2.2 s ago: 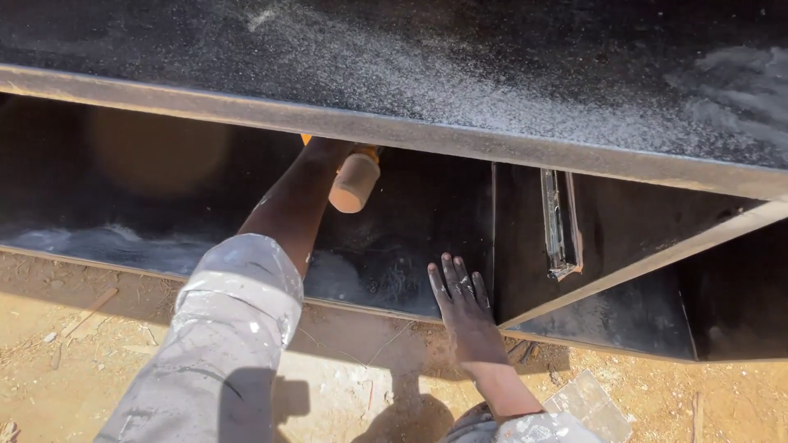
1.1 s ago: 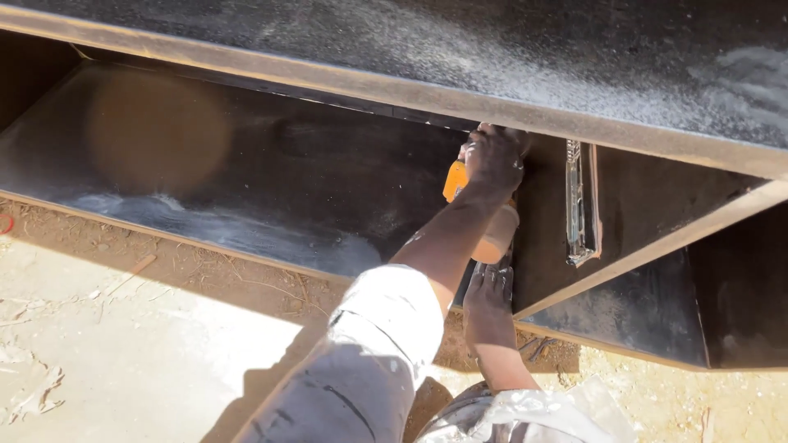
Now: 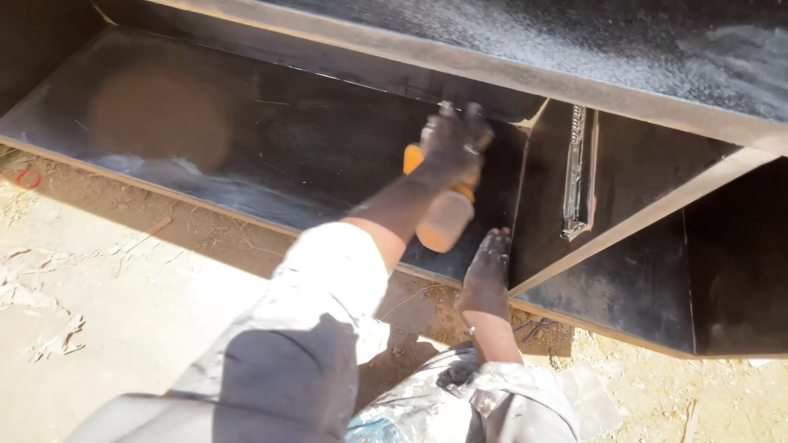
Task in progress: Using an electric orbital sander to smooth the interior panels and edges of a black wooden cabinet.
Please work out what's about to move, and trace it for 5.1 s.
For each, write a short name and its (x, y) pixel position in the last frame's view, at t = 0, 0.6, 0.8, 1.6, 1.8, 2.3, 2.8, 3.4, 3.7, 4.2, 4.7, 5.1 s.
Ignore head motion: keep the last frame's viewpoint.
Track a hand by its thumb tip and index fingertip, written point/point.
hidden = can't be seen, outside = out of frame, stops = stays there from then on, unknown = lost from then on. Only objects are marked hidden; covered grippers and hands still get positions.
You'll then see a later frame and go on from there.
orange orbital sander with dust canister: (446, 182) (292, 159) (242, 151) (346, 215) (255, 176) (329, 246) (273, 194) (352, 216) (310, 204) (268, 180) (389, 116) (381, 119)
left hand: (465, 150)/(456, 119) (309, 131)/(292, 98) (265, 122)/(241, 84) (368, 184)/(364, 148) (270, 149)/(252, 106) (343, 212)/(344, 170) (284, 164)/(273, 122) (365, 179)/(364, 146) (316, 170)/(315, 131) (284, 146)/(277, 108) (414, 98)/(420, 70) (406, 97)/(412, 93)
right hand: (472, 287)/(491, 231) (441, 283)/(445, 223) (446, 272)/(446, 217) (435, 289)/(463, 227) (433, 284)/(456, 226) (434, 279)/(457, 220) (414, 278)/(430, 215) (411, 276)/(453, 212) (409, 281)/(433, 212) (426, 285)/(411, 217) (445, 260)/(431, 210) (439, 264)/(418, 211)

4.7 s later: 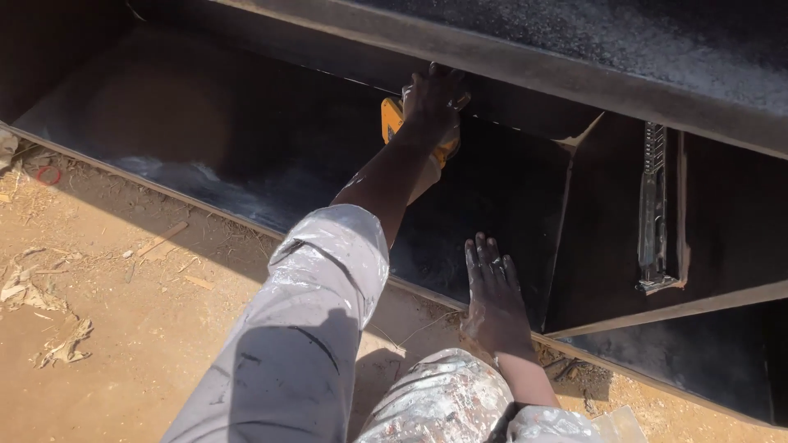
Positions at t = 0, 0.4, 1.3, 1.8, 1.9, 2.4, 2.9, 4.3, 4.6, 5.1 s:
orange orbital sander with dust canister: (422, 135) (414, 138) (455, 159) (517, 196) (518, 208) (495, 286) (502, 325) (313, 261) (324, 255) (337, 256)
left hand: (451, 117)/(459, 88) (443, 117)/(450, 112) (483, 134)/(486, 114) (554, 190)/(584, 138) (555, 207)/(584, 158) (538, 275)/(563, 227) (543, 318)/(563, 263) (332, 222)/(329, 170) (342, 216)/(336, 167) (359, 208)/(346, 175)
right hand: (477, 298)/(467, 243) (469, 301)/(451, 243) (469, 304)/(454, 245) (517, 356)/(486, 307) (503, 371)/(493, 326) (537, 368)/(535, 368) (586, 323)/(540, 324) (401, 304)/(425, 244) (462, 335)/(454, 256) unknown

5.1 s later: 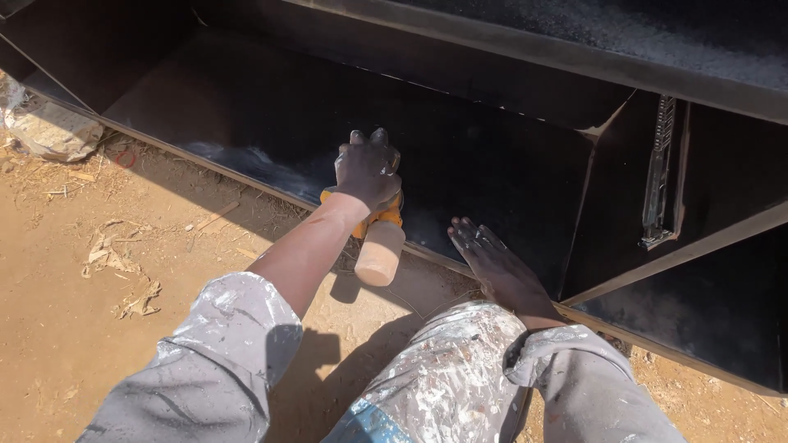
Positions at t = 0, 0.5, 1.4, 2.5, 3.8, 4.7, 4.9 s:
orange orbital sander with dust canister: (372, 209) (377, 197) (389, 190) (424, 219) (459, 205) (490, 190) (485, 189)
left hand: (393, 166)/(382, 139) (389, 164)/(379, 136) (407, 157)/(400, 123) (451, 193)/(457, 161) (493, 180)/(503, 145) (526, 166)/(539, 127) (521, 170)/(532, 128)

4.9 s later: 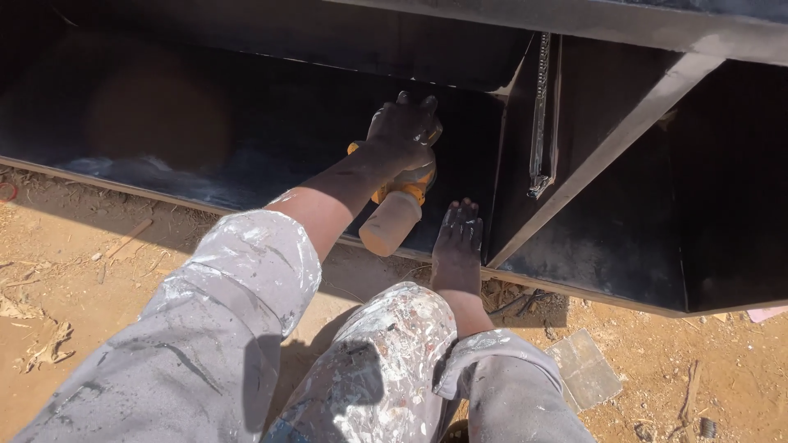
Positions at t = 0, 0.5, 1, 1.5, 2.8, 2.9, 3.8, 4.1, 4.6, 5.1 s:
orange orbital sander with dust canister: (398, 176) (401, 171) (363, 144) (227, 108) (293, 100) (325, 89) (366, 93) (354, 99) (343, 126) (345, 169)
left hand: (428, 152)/(432, 108) (431, 144)/(431, 104) (382, 119)/(387, 81) (239, 87)/(238, 51) (303, 68)/(293, 31) (338, 69)/(326, 32) (395, 89)/(393, 36) (380, 89)/(375, 41) (368, 101)/(371, 77) (369, 141)/(374, 102)
right hand: (450, 247)/(456, 206) (447, 253)/(458, 207) (397, 263)/(396, 206) (368, 256)/(332, 193) (360, 253)/(330, 189) (354, 258)/(336, 197) (422, 263)/(382, 208) (422, 265)/(385, 209) (423, 264)/(388, 206) (420, 263)/(400, 203)

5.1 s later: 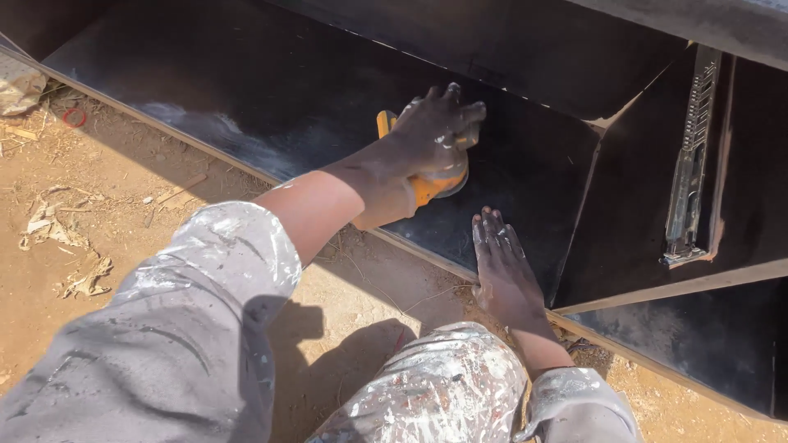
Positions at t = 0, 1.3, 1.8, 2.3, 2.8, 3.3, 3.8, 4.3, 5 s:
orange orbital sander with dust canister: (422, 170) (238, 148) (308, 175) (240, 176) outside outside (38, 82) (29, 51) outside
left hand: (456, 146)/(472, 106) (255, 115)/(242, 71) (326, 132)/(316, 79) (272, 154)/(277, 118) (45, 219)/outside outside (54, 52)/(65, 38) (31, 14)/outside (1, 22)/outside
right hand: (477, 285)/(475, 219) (430, 263)/(399, 211) (381, 247)/(386, 168) (395, 263)/(378, 213) (331, 302)/(303, 299) (126, 199)/(182, 157) (120, 168)/(166, 118) (172, 126)/(120, 78) (187, 144)/(129, 88)

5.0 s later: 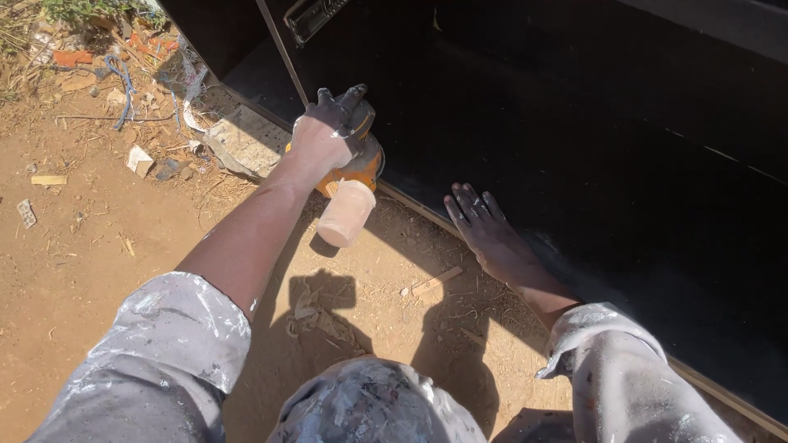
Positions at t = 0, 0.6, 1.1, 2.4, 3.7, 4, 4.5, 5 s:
orange orbital sander with dust canister: (346, 171) (350, 185) (351, 172) (451, 244) (408, 106) (428, 87) (456, 51) (478, 63)
left hand: (362, 144)/(360, 90) (353, 159)/(350, 107) (364, 141)/(359, 92) (471, 219)/(464, 214) (409, 87)/(404, 55) (441, 55)/(433, 23) (470, 2)/(456, 1) (496, 34)/(484, 12)
right hand: (483, 256)/(449, 202) (484, 245)/(450, 201) (482, 241)/(448, 199) (518, 278)/(536, 204) (526, 269)/(490, 225) (535, 263)/(493, 221) (550, 258)/(495, 208) (548, 263)/(493, 214)

